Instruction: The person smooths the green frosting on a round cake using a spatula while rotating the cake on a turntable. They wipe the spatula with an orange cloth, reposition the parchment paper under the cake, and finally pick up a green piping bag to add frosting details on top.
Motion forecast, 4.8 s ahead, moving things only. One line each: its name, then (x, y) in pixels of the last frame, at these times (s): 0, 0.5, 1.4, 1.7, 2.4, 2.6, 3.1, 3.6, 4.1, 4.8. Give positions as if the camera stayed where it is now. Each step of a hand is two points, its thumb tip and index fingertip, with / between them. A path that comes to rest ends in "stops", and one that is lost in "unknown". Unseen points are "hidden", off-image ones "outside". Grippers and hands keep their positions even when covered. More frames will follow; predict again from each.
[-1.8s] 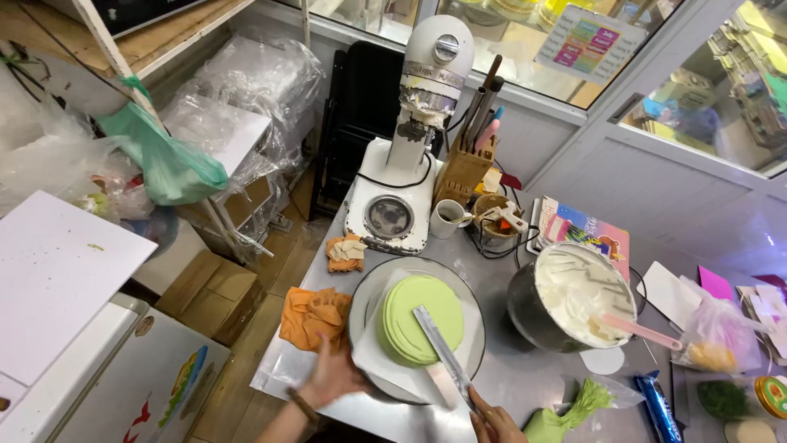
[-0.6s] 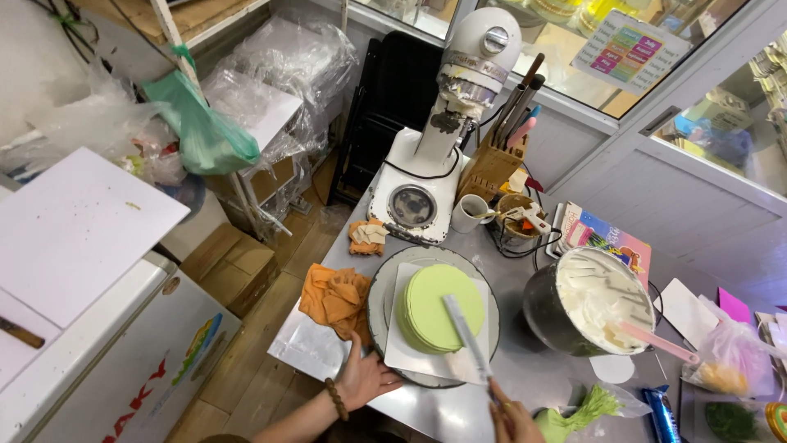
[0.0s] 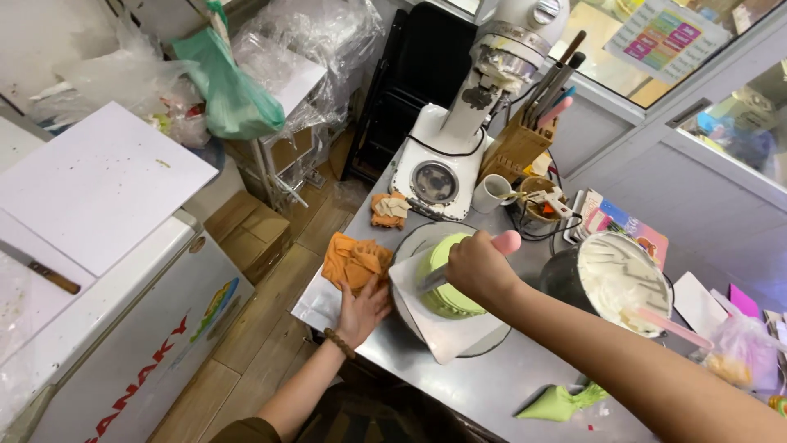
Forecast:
pink-handled metal spatula: (465, 262) (452, 253) (470, 280) (466, 261) (467, 288) (472, 286) (479, 274) (482, 288) (478, 291) (480, 278)
green frosted cake on white board: (445, 278) (447, 285) (467, 270) (466, 287) (462, 272) (458, 268) (464, 264) (469, 273) (461, 272) (462, 264)
left hand: (346, 282)/(380, 281) (373, 294)/(406, 305) (358, 278)/(385, 286) (385, 306)/(413, 328) (384, 288)/(428, 316) (366, 268)/(383, 279) (356, 260)/(391, 267) (356, 262)/(391, 265) (348, 254)/(387, 259) (375, 271)/(406, 285)
right hand: (472, 276)/(471, 272) (459, 264)/(464, 264) (478, 282)/(483, 285) (470, 266)/(475, 268) (475, 295)/(477, 296) (475, 294)/(478, 297) (487, 279)/(489, 283) (492, 294)/(494, 298) (485, 298)/(488, 301) (491, 283)/(492, 287)

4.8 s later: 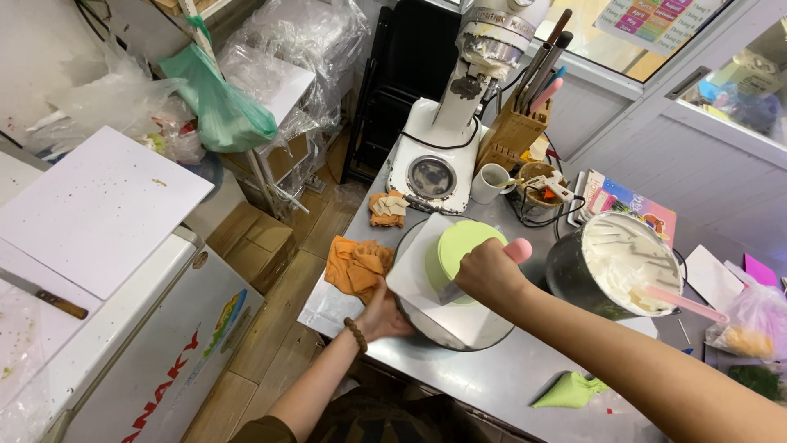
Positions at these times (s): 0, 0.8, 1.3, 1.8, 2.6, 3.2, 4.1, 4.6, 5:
pink-handled metal spatula: (482, 272) (488, 286) (483, 287) (485, 276) (490, 294) (491, 287) (545, 326) (538, 328) (528, 314)
green frosted cake on white board: (464, 257) (469, 267) (461, 265) (466, 259) (467, 271) (464, 261) (466, 277) (471, 275) (478, 271)
left hand: (377, 272)/(410, 283) (352, 270)/(384, 263) (362, 268)/(398, 266) (374, 269)/(413, 289) (351, 267)/(387, 259) (363, 259)/(404, 277) (365, 272)/(406, 282) (380, 287)/(408, 296) (362, 275)/(400, 283)
right hand: (493, 276)/(494, 280) (498, 292)/(500, 297) (491, 293)/(492, 296) (495, 280)/(497, 283) (498, 302)/(501, 307) (505, 293)/(507, 297) (562, 339)/(553, 336) (536, 375)/(540, 354) (533, 360)/(538, 340)

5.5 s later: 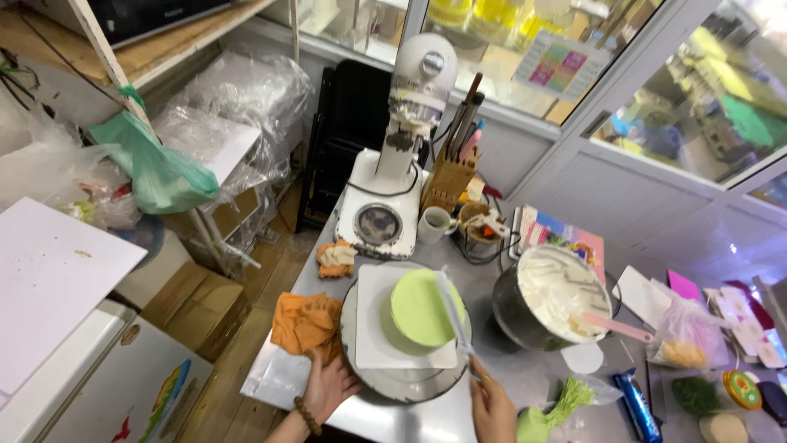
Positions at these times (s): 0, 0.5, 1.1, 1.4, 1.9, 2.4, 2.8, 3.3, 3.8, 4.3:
pink-handled metal spatula: (459, 331) (434, 336) (415, 339) (461, 344) (475, 364) (448, 366) (441, 362) (502, 381) (499, 437) (500, 377)
green frosted cake on white board: (424, 311) (420, 311) (410, 311) (410, 310) (416, 323) (429, 319) (418, 313) (418, 328) (424, 328) (425, 313)
green piping bag: (553, 415) (553, 415) (553, 415) (553, 415) (553, 415) (553, 415) (553, 415) (553, 415) (553, 415) (570, 424)
left hand: (315, 346)/(358, 354) (314, 356)/(353, 362) (311, 351)/(344, 357) (322, 355)/(349, 371) (300, 323)/(334, 322) (301, 331)/(340, 328) (298, 329)/(343, 328) (317, 351)/(360, 359) (337, 367)/(375, 383) (339, 380)/(368, 381)
right hand: (464, 387)/(465, 363) (457, 382)/(459, 360) (440, 386)/(443, 363) (472, 397)/(475, 375) (481, 419)/(484, 396) (460, 423)/(463, 397) (453, 414)/(456, 391) (477, 433)/(472, 413) outside/(494, 442) (538, 432)/(584, 426)

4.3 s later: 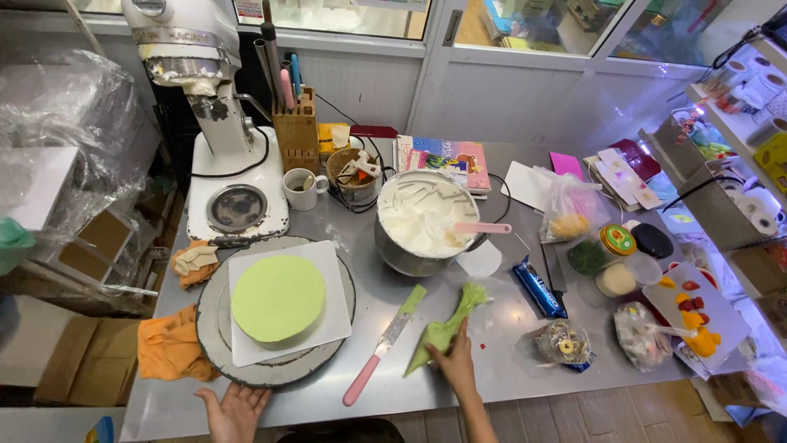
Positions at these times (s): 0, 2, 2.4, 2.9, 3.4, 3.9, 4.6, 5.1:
orange cloth: (172, 347) outside (28, 415) outside (2, 410) (18, 389) (9, 395) (37, 410)
clear plastic scraper sheet: hidden (145, 342) (162, 354) (181, 368) (197, 381) (164, 378) (96, 373) (68, 406)
green piping bag: (443, 331) hidden hidden hidden hidden hidden hidden (186, 355)
left hand: (197, 388)/(252, 370) outside outside outside outside outside outside (12, 379)/outside
right hand: (432, 345)/(473, 322) (173, 318)/(171, 329) outside (29, 383)/(54, 369) (164, 372)/(153, 356) (80, 369)/(93, 348) (97, 353)/(113, 367) (60, 379)/(86, 392)

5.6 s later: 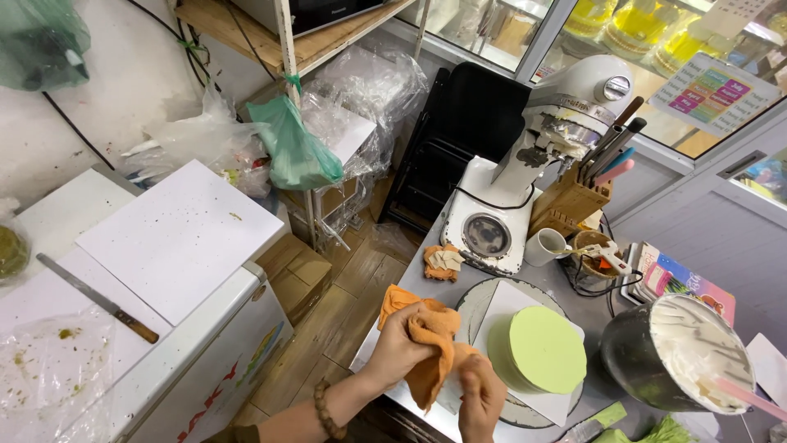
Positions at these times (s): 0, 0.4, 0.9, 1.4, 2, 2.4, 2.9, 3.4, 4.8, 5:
orange cloth: (433, 356) (430, 366) (426, 378) (447, 388) (447, 399) (432, 428) (446, 371) (458, 396) (419, 344) (419, 344)
clear plastic scraper sheet: (461, 374) (462, 369) (460, 368) (467, 356) (479, 364) (545, 358) (474, 360) (490, 363) (640, 440) (612, 402)
left hand: (447, 347)/(445, 325) (441, 343)/(441, 344) (448, 363)/(451, 350) (463, 391)/(453, 379) (469, 389)/(463, 388) (446, 420)/(450, 408) (455, 408)/(467, 391) (460, 423)/(465, 414) (440, 328)/(438, 325) (461, 344)/(460, 348)
right hand: (491, 370)/(476, 380) (468, 361)/(461, 367) (472, 359)/(463, 366) (498, 365)/(481, 378) (506, 369)/(487, 374) (580, 376)/(553, 377) (496, 359)/(477, 366) (526, 361)/(505, 371) outside (612, 435)/(613, 419)

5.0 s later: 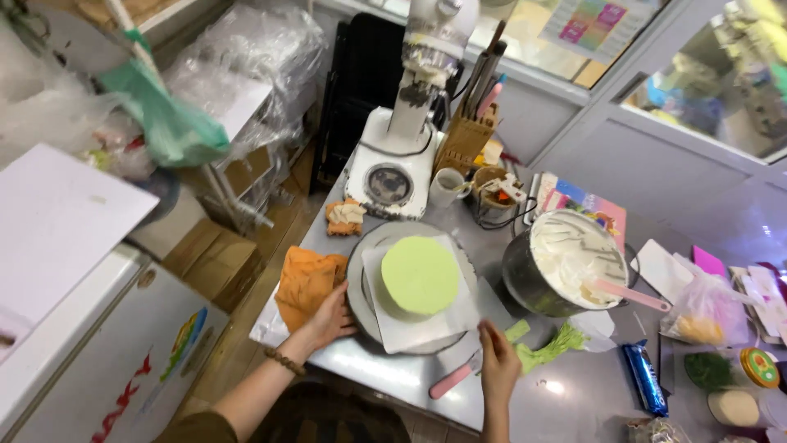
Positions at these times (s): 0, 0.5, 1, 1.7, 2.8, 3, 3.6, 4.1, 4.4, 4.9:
clear plastic scraper sheet: (484, 308) (469, 308) (454, 308) (438, 321) (433, 318) (434, 324) (447, 319) (428, 324) (435, 330) (435, 322)
left hand: (342, 281)/(353, 287) (349, 316)/(376, 329) (320, 294)/(354, 300) (323, 298)/(363, 311) (299, 282)/(346, 283) (323, 295)/(367, 311) (303, 283)/(349, 288) (301, 282)/(346, 281) (317, 284)/(367, 293) (308, 280)/(354, 285)
right hand: (484, 336)/(486, 323) (466, 331)/(466, 318) (445, 334)/(450, 319) (422, 351)/(424, 342) (424, 343)/(430, 323) (422, 348)/(428, 331) (433, 342)/(440, 329) (418, 351)/(424, 333) (419, 357)/(428, 339) (423, 345)/(429, 331)

